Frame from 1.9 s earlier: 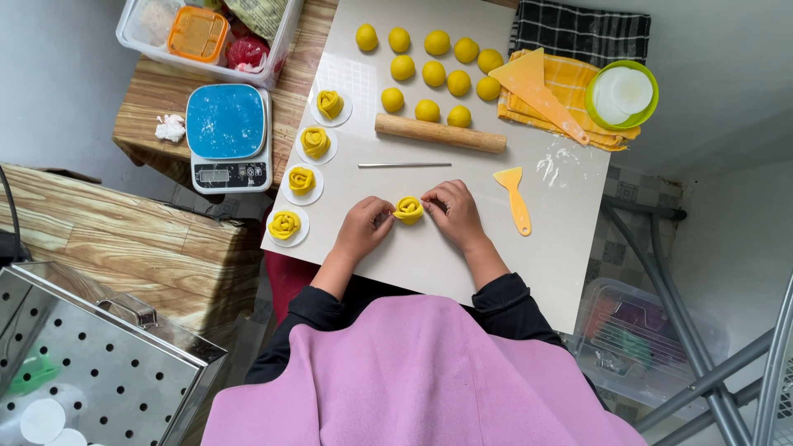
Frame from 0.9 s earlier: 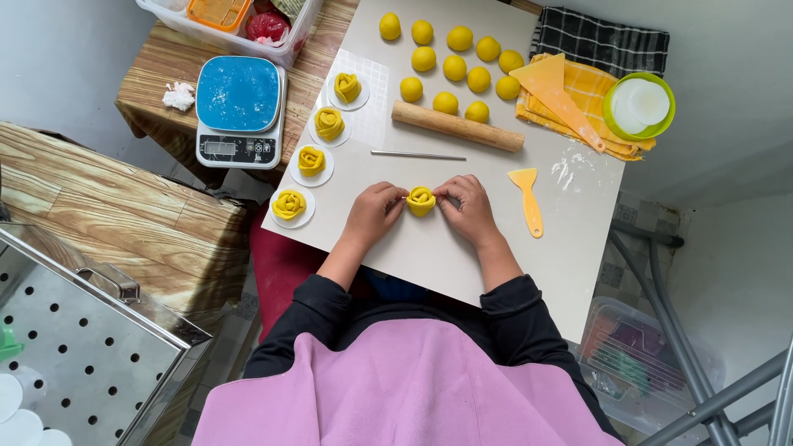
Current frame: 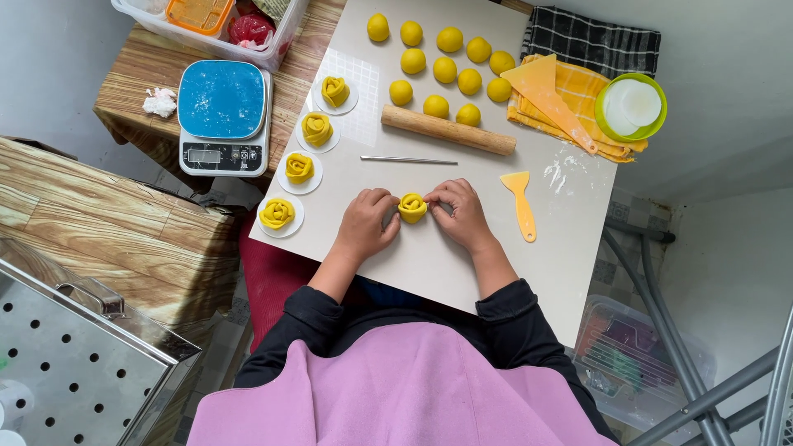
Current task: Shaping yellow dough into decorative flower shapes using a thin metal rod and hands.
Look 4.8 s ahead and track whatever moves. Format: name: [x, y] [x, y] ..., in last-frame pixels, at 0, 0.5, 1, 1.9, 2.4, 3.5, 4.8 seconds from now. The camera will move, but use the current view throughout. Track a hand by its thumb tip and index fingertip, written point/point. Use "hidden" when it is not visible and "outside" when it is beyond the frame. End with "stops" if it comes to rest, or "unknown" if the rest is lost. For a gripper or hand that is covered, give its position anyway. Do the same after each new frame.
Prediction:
right hand: [430, 204]/[425, 204] [434, 205]/[427, 206] [435, 202]/[426, 192] [420, 212]/[422, 202] [417, 206]/[423, 206] [417, 213]/[419, 210] [420, 216]/[424, 210]

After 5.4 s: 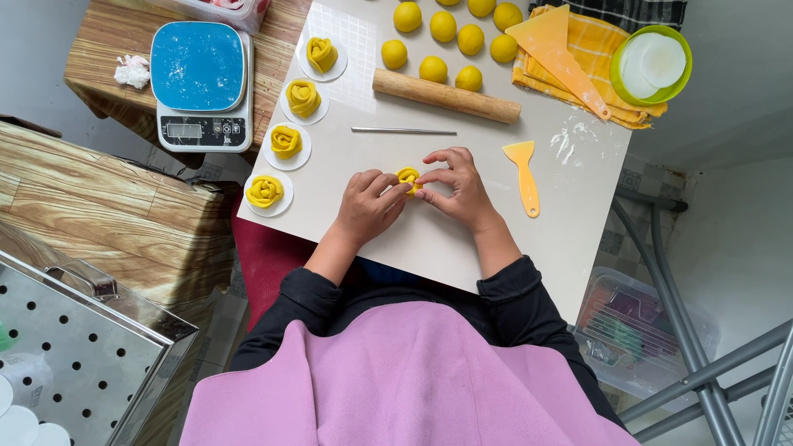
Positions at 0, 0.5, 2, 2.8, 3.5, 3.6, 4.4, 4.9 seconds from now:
left hand: [406, 195]/[406, 188] [406, 192]/[405, 189] [393, 180]/[406, 176] [389, 177]/[399, 168] [386, 176]/[393, 164] [383, 175]/[390, 159] [368, 133]/[358, 113] [368, 125]/[360, 110]
right hand: [414, 191]/[419, 184] [415, 194]/[417, 185] [428, 184]/[412, 174] [440, 180]/[423, 167] [443, 158]/[438, 161] [442, 158]/[438, 160] [638, 81]/[657, 66] [649, 75]/[653, 74]

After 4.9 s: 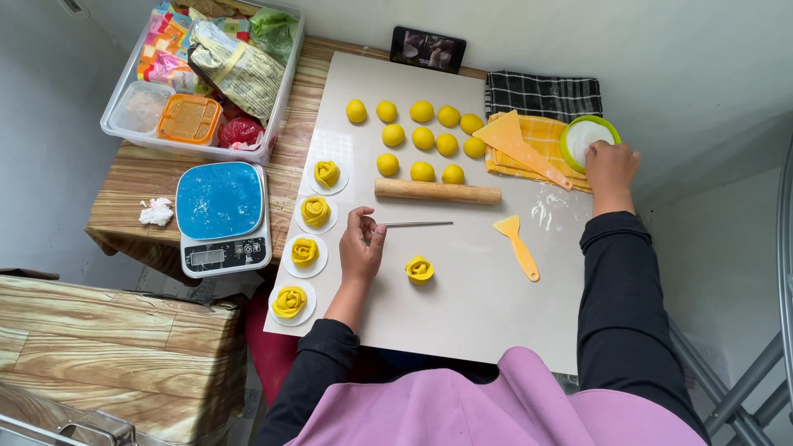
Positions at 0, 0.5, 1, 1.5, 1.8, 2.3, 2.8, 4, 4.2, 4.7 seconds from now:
round white paper liner: hidden hidden [593, 142] [464, 248] stops
left hand: [383, 226]/[371, 213] [378, 225]/[369, 213] [375, 226]/[370, 214] [377, 236]/[379, 227] [392, 246]/[389, 234] [395, 294]/[379, 264] [401, 296]/[378, 263] [405, 300]/[382, 259] [406, 301]/[382, 259] [417, 307]/[390, 262]
right hand: [592, 150]/[594, 149] [604, 150]/[606, 149] [604, 148]/[611, 149] [472, 271]/[475, 268] [483, 263]/[486, 260] [495, 258]/[494, 257] [498, 254]/[494, 254] [493, 246]/[493, 245] [494, 247]/[495, 245] [524, 246]/[526, 238]

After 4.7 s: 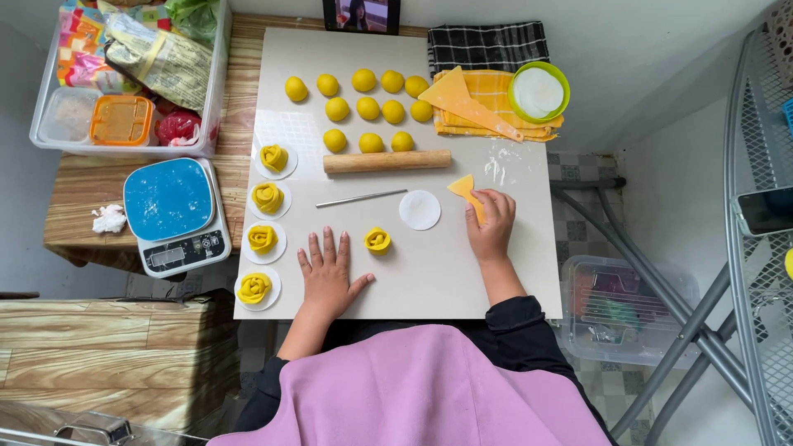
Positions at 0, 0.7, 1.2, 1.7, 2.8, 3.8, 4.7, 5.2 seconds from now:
yellow dough rose: [378, 240] [378, 240] [378, 240] [378, 240] [378, 240] [362, 237] [365, 224] [408, 206]
small orange plastic scraper: [470, 196] [469, 195] [474, 194] [485, 212] [414, 244] [387, 240] [394, 233] [449, 206]
left hand: [374, 275]/[344, 236] [371, 270]/[347, 235] [370, 270]/[347, 235] [368, 271]/[345, 235] [366, 271]/[345, 236] [371, 260]/[348, 226] [379, 235]/[363, 217] [413, 219]/[403, 198]
right hand: [470, 202]/[471, 194] [478, 200]/[486, 188] [477, 203]/[489, 197] [486, 224]/[497, 225] [418, 250]/[416, 240] [388, 248]/[386, 237] [400, 243]/[399, 232] [453, 217]/[457, 207]

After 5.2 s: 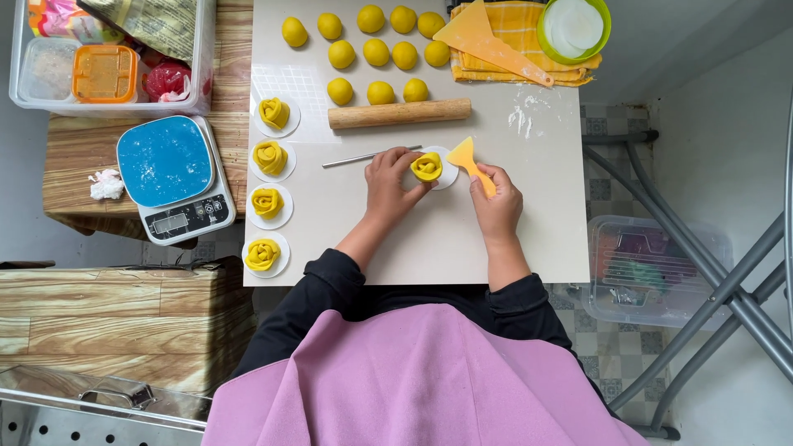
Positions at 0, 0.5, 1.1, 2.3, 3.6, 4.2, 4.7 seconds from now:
small orange plastic scraper: [471, 166] [471, 164] [477, 165] [483, 114] [537, 98] [534, 104] [539, 105]
thin metal rod: [370, 156] [370, 156] [370, 156] [399, 152] [356, 133] [360, 134] [390, 144]
wooden rolling pin: [399, 114] [399, 114] [399, 114] [399, 114] [522, 43] [519, 45] [528, 44]
left hand: [433, 181]/[422, 157] [442, 179]/[430, 151] [440, 183]/[426, 157] [379, 165]/[372, 168] [346, 159]/[353, 159] [356, 165]/[353, 149] [370, 170]/[377, 166]
right hand: [476, 178]/[482, 167] [477, 177]/[482, 165] [481, 177]/[487, 165] [471, 114]/[483, 96] [524, 103]/[543, 91] [521, 105]/[527, 97] [524, 105]/[535, 96]

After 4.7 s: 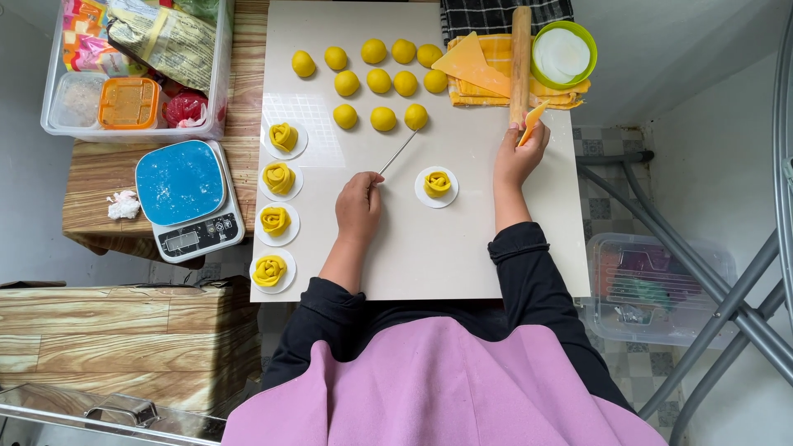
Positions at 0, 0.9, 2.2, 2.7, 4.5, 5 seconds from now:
small orange plastic scraper: [532, 124] [532, 112] [495, 130] [440, 156] [484, 149] [465, 169]
thin metal rod: [392, 161] [395, 161] [400, 165] [410, 170] [466, 128] [466, 128]
wooden rolling pin: [519, 68] [517, 49] stops
right hand: [518, 124]/[528, 115] [519, 113]/[546, 107] [498, 138]/[504, 122] [445, 156]/[437, 150] [471, 154]/[496, 137] [465, 174]/[472, 166]

